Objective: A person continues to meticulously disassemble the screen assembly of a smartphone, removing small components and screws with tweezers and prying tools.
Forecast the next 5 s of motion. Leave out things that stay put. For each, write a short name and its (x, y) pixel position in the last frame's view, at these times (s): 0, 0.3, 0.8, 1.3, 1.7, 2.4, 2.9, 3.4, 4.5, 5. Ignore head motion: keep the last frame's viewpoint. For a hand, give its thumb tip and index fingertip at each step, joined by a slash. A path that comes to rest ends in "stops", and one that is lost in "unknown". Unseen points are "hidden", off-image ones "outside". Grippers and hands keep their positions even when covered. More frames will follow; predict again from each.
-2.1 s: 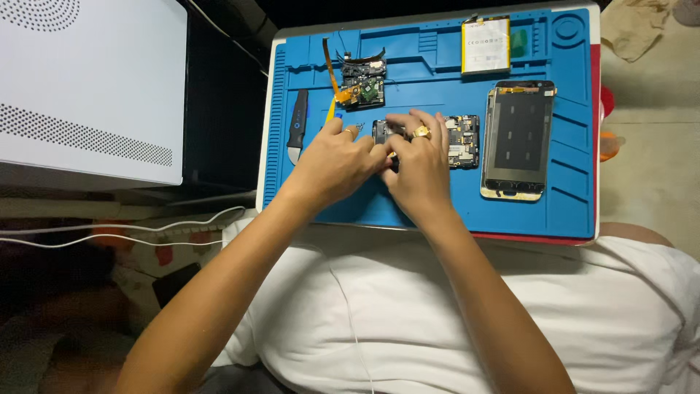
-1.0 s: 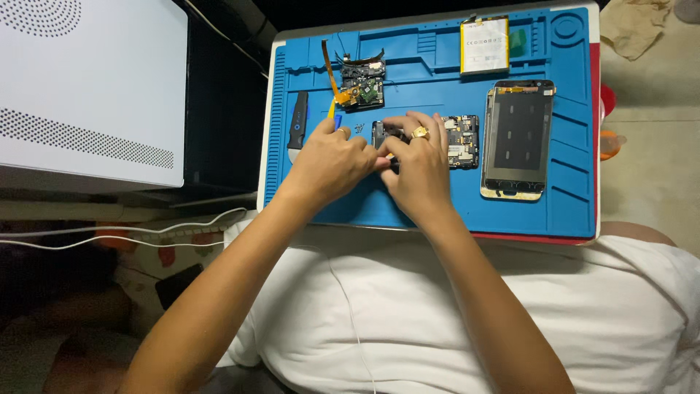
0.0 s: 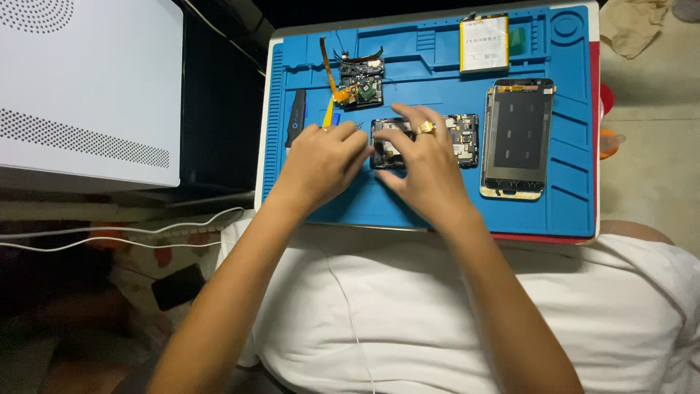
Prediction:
phone chassis with circuit board: (424, 141) (420, 141) (421, 139) (428, 135) (422, 137) (460, 112) (452, 133) (434, 163) (406, 166) (412, 163)
small silver screwdriver bit: hidden (351, 154) (336, 162) (334, 161) (333, 161) (383, 190) hidden hidden (346, 186) (346, 186)
left hand: (368, 153)/(360, 155) (347, 154)/(338, 164) (328, 164)/(327, 180) (325, 164)/(325, 179) (325, 164)/(325, 180) (379, 196)/(371, 197) (360, 196)/(359, 196) (355, 191)/(351, 192) (310, 181)/(312, 175) (301, 139)/(281, 122)
right hand: (386, 177)/(378, 142) (409, 172)/(403, 120) (414, 173)/(405, 118) (411, 138)/(395, 149) (407, 135)/(391, 149) (457, 104)/(471, 68) (434, 124)/(446, 90) (420, 159)/(420, 119) (393, 162)/(382, 146) (420, 194)/(388, 149)

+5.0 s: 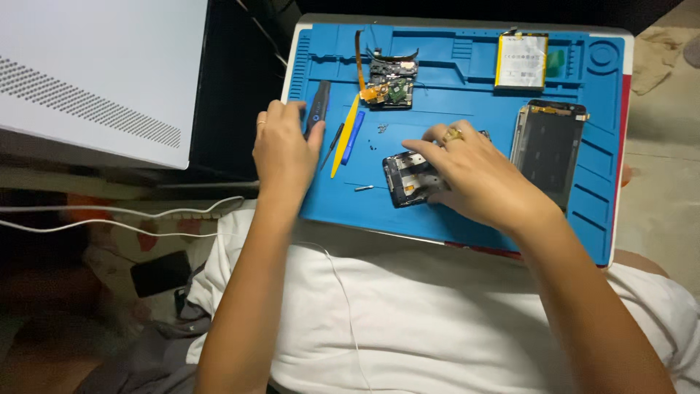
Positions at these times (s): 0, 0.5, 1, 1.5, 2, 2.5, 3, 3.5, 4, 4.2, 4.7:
phone chassis with circuit board: (434, 172) (445, 171) (447, 172) (447, 173) (447, 173) (447, 170) (439, 197) (438, 209) (442, 209) (443, 208) (448, 206)
black-handled pry knife: (317, 113) (309, 107) (345, 136) (345, 139) (350, 127) (330, 144) (341, 206) (367, 243) (365, 241) (365, 240) (374, 236)
left hand: (320, 132)/(302, 112) (309, 128)/(303, 124) (362, 157)/(331, 122) (363, 160)/(333, 128) (361, 142)/(337, 119) (346, 158)/(309, 126) (358, 214)/(347, 203) (369, 245)/(370, 244) (370, 238)/(368, 238) stops
right hand: (439, 204)/(414, 155) (438, 202)/(412, 158) (435, 202)/(412, 157) (437, 201)/(412, 158) (437, 199)/(413, 159) (426, 207)/(409, 138) (427, 231)/(430, 157) (426, 248)/(431, 171) (428, 244)/(431, 181) (430, 241)/(434, 176) (432, 236)/(434, 175)

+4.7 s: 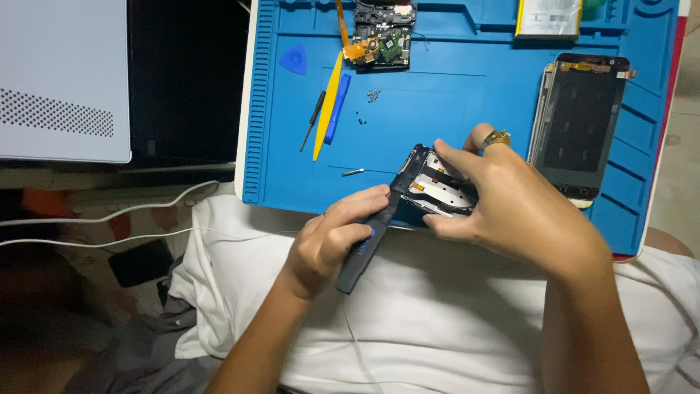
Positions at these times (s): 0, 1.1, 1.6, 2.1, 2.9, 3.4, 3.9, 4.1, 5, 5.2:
phone chassis with circuit board: (455, 190) (444, 186) (450, 185) (448, 179) (443, 188) (443, 184) (443, 183) (444, 187) (458, 138) (466, 143)
black-handled pry knife: (369, 238) (292, 121) (288, 136) stops
small black speaker module: (410, 170) (407, 160) (418, 146) (418, 136) (391, 109) (435, 82) (485, 49) (479, 52) stops
thin black flex cable: hidden hidden hidden hidden hidden hidden hidden hidden (463, 170) (478, 175)
left hand: (365, 241)/(363, 237) (304, 146)/(270, 114) (415, 167)/(397, 165) (401, 158)/(393, 168) (383, 112)/(381, 104) (428, 85)/(427, 77) (471, 44)/(478, 28) (441, 105)/(448, 97) (425, 190)/(407, 143) (437, 205)/(421, 158)
right hand: (436, 228)/(439, 153) (419, 221)/(437, 140) (414, 219)/(442, 147) (417, 218)/(443, 143) (428, 234)/(444, 155) (428, 230)/(441, 153) (428, 226)/(442, 153) (438, 230)/(442, 149) (496, 157)/(472, 117) (514, 133)/(437, 119)

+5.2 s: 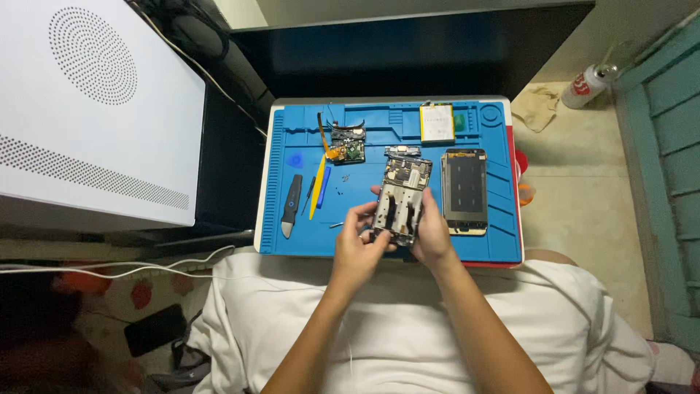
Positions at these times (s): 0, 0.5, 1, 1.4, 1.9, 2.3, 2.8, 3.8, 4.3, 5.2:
phone chassis with circuit board: (401, 199) (400, 202) (400, 202) (400, 201) (399, 200) (398, 201) (398, 199) (409, 194) (413, 192) (415, 196)
left hand: (390, 239)/(377, 211) (375, 219)/(377, 206) (388, 214)/(390, 211) (389, 215)/(391, 218) (390, 225)/(393, 225) (397, 224)/(390, 197) (399, 229)/(405, 223) (408, 231)/(403, 238) (407, 224)/(403, 238) (397, 224)/(401, 226)

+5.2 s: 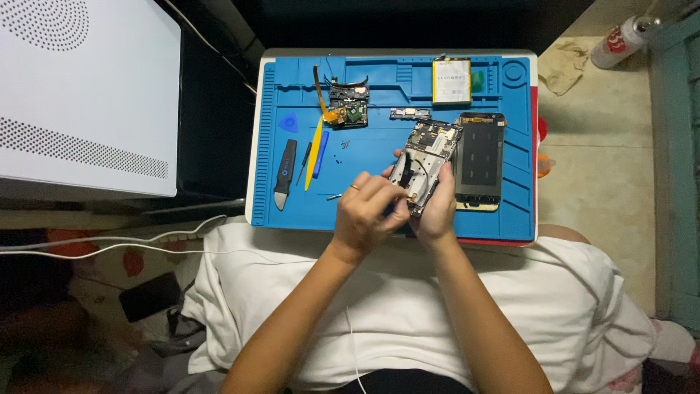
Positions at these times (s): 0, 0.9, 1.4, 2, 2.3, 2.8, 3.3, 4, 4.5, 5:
phone chassis with circuit board: (423, 166) (437, 167) (436, 167) (427, 166) (423, 169) (420, 168) (414, 166) stops
black-handled pry knife: (284, 174) (284, 174) (284, 174) (284, 174) (284, 174) (284, 174) (285, 168) (292, 184) (322, 195) (326, 200)
thin black flex cable: (421, 177) (404, 138) (408, 117) (412, 91) stops
left hand: (402, 199)/(406, 202) (406, 154)/(399, 141) (408, 113)/(403, 114) (379, 143)/(391, 141) (386, 214)/(388, 201) (381, 211)/(380, 201) (291, 181)/(276, 174) (307, 193)/(288, 187) (332, 199)/(311, 185) (336, 197)/(321, 191)
right hand: (447, 166)/(401, 156) (462, 170)/(428, 151) (463, 168)/(432, 148) (454, 169)/(422, 146) (454, 167)/(415, 145) (432, 168)/(414, 150) (417, 174)/(416, 146) (420, 174)/(414, 149) (413, 179)/(412, 153) (411, 179)/(410, 153)

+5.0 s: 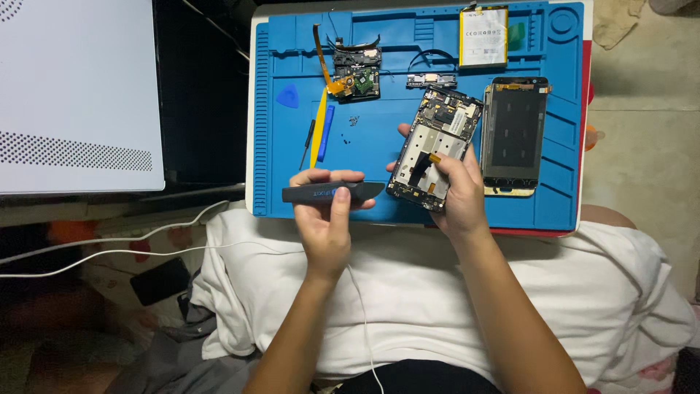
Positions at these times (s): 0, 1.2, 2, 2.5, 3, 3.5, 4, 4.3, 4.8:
phone chassis with circuit board: (435, 149) (437, 148) (436, 150) (434, 149) (435, 149) (431, 149) (429, 149) (425, 148) (449, 145)
black-handled pry knife: (331, 193) (343, 181) (347, 181) (346, 179) (349, 173) (339, 152) (388, 135) (401, 137) (436, 30)
left hand: (343, 190)/(325, 182) (350, 178)/(345, 172) (357, 178)/(352, 172) (356, 177)/(349, 168) (355, 170)/(347, 161) (354, 151)/(367, 150) (402, 147)/(384, 148) (396, 157)/(388, 145) (437, 44)/(424, 39)
right hand: (432, 164)/(431, 132) (433, 166)/(433, 131) (434, 163)/(432, 134) (435, 161)/(433, 131) (425, 171)/(430, 136) (420, 169)/(430, 133) (416, 169)/(429, 138) (409, 168)/(422, 136) (446, 156)/(460, 124)

